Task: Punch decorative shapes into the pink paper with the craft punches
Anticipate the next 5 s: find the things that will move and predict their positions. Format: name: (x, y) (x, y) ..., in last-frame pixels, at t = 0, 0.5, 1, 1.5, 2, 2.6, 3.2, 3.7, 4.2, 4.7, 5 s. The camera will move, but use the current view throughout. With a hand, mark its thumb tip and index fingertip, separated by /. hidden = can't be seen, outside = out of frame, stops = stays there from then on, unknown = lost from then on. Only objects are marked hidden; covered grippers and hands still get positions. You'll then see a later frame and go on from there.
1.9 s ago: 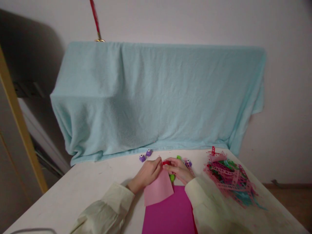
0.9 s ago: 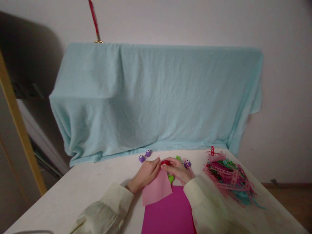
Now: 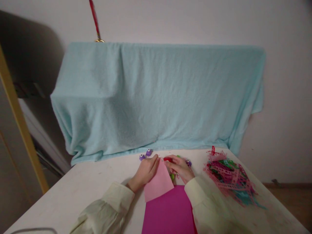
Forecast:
right hand: (166, 162)/(165, 161) (166, 163)/(165, 158) (167, 159)/(166, 159) (167, 159)/(166, 159) (165, 161)/(165, 160) (163, 170)/(163, 165) (163, 169)/(164, 167) (162, 167)/(164, 166) (162, 166)/(162, 165) (162, 166)/(163, 165) (164, 164)/(163, 162)

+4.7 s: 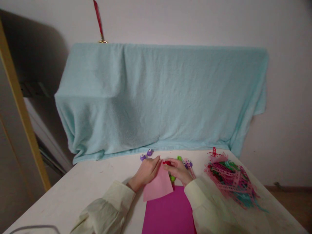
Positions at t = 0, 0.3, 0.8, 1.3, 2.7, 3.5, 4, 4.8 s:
light pink paper square: (158, 183) (158, 183) (159, 183) (159, 182) (161, 158) (162, 158) (163, 155) (164, 153)
red craft punch: (167, 163) (168, 163) (167, 162) (170, 160) hidden (177, 162) (177, 162) (175, 163)
left hand: (161, 162)/(161, 165) (160, 162)/(160, 165) (160, 162)/(160, 164) (160, 161)/(160, 164) (161, 158)/(162, 157) (164, 159)/(166, 165) (167, 163)/(169, 163) (165, 162)/(166, 165)
right hand: (163, 166)/(163, 165) (165, 165)/(164, 162) (165, 165)/(164, 163) (171, 157)/(170, 159) (176, 156)/(175, 155) (169, 160)/(169, 161) stops

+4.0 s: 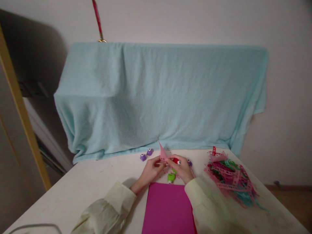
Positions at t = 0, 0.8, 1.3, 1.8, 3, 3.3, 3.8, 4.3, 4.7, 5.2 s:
light pink paper square: (163, 155) (164, 153) (164, 153) (164, 153) (163, 153) (163, 152) (160, 150) (163, 152) (167, 145) (158, 152)
red craft punch: (176, 161) (175, 162) (172, 165) (173, 164) (180, 159) (180, 160) (180, 161) (175, 163) (182, 158) (176, 162)
left hand: (167, 163)/(169, 162) (165, 161)/(166, 164) (166, 163)/(166, 166) (166, 162)/(166, 165) (163, 158)/(164, 160) (162, 157)/(163, 159) (160, 156)/(162, 157) (163, 160)/(166, 160) (158, 154)/(153, 146) (163, 159)/(164, 155)
right hand: (168, 160)/(167, 160) (168, 160)/(167, 161) (168, 163)/(167, 163) (167, 162)/(167, 164) (173, 156)/(174, 158) (174, 155)/(175, 160) (173, 156)/(172, 154) (170, 160)/(170, 161) (175, 154)/(175, 159) (168, 159)/(169, 162)

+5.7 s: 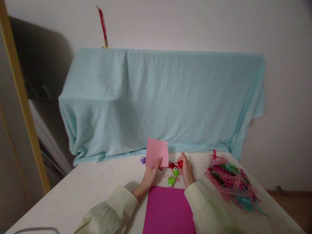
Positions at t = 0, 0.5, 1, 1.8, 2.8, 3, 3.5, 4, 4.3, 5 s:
light pink paper square: (157, 153) (148, 151) (148, 151) (148, 152) (157, 153) (159, 153) (162, 156) (165, 159) stops
red craft punch: (180, 164) (167, 171) (166, 175) (164, 178) stops
green craft punch: (176, 172) (176, 172) (176, 172) (176, 172) (178, 157) (178, 155) (175, 157) (175, 159) (175, 161) (175, 162)
left hand: (160, 159)/(162, 165) (154, 156)/(156, 159) (155, 157)/(156, 159) (153, 156)/(156, 160) (161, 159)/(162, 169) (163, 160)/(163, 167) (164, 162)/(166, 167) (164, 164)/(166, 167) stops
right hand: (181, 155)/(178, 165) (163, 173)/(166, 169) (161, 175)/(164, 171) (175, 165)/(178, 165) (175, 159)/(176, 152) (177, 157)/(176, 153) (174, 161)/(174, 156) (172, 162)/(174, 161) (171, 163)/(173, 164) (172, 162)/(173, 164)

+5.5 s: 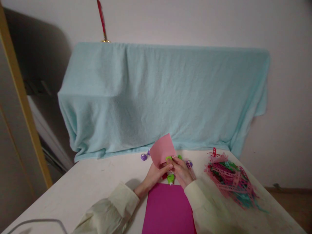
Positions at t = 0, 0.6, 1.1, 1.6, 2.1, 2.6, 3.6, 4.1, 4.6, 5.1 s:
light pink paper square: (163, 150) (162, 149) (161, 149) (157, 145) (156, 145) (156, 145) (154, 145) (154, 146) (154, 146) (160, 148)
green craft punch: (169, 159) (169, 159) (169, 159) (167, 160) (169, 161) (174, 161) (171, 163) (170, 168) stops
left hand: (172, 165)/(171, 157) (171, 163)/(172, 160) (164, 158)/(168, 158) (160, 155)/(164, 155) (160, 154)/(165, 157) (160, 154)/(165, 156) (158, 154)/(160, 163) (159, 155)/(161, 162) (162, 156)/(161, 163) (163, 158)/(164, 166)
right hand: (169, 160)/(168, 161) (167, 159)/(168, 162) (167, 160)/(168, 163) (166, 161)/(164, 161) (171, 157)/(167, 160) (175, 152)/(170, 161) (167, 163)/(168, 163) (166, 165)/(165, 167) (167, 160)/(167, 157) (172, 157)/(171, 159)

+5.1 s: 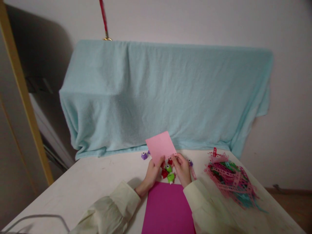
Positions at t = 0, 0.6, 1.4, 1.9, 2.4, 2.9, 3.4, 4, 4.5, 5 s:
light pink paper square: (161, 147) (163, 149) (157, 147) (161, 148) (159, 146) (156, 144) (163, 147) (166, 151) (167, 151) (169, 153)
purple craft punch: (144, 156) (144, 156) (144, 156) (142, 156) (144, 146) (178, 156) (174, 157) (173, 159) stops
left hand: (164, 157)/(165, 165) (167, 160)/(168, 163) (160, 154)/(164, 164) (160, 157)/(162, 154) unknown
right hand: (172, 156)/(172, 158) (173, 156)/(173, 158) (171, 156)/(171, 158) (140, 159)/(142, 154) (141, 146)/(143, 145) (175, 157)/(177, 151) (174, 160)/(174, 154) (172, 162)/(173, 157) (169, 165)/(171, 161) (170, 164)/(170, 161)

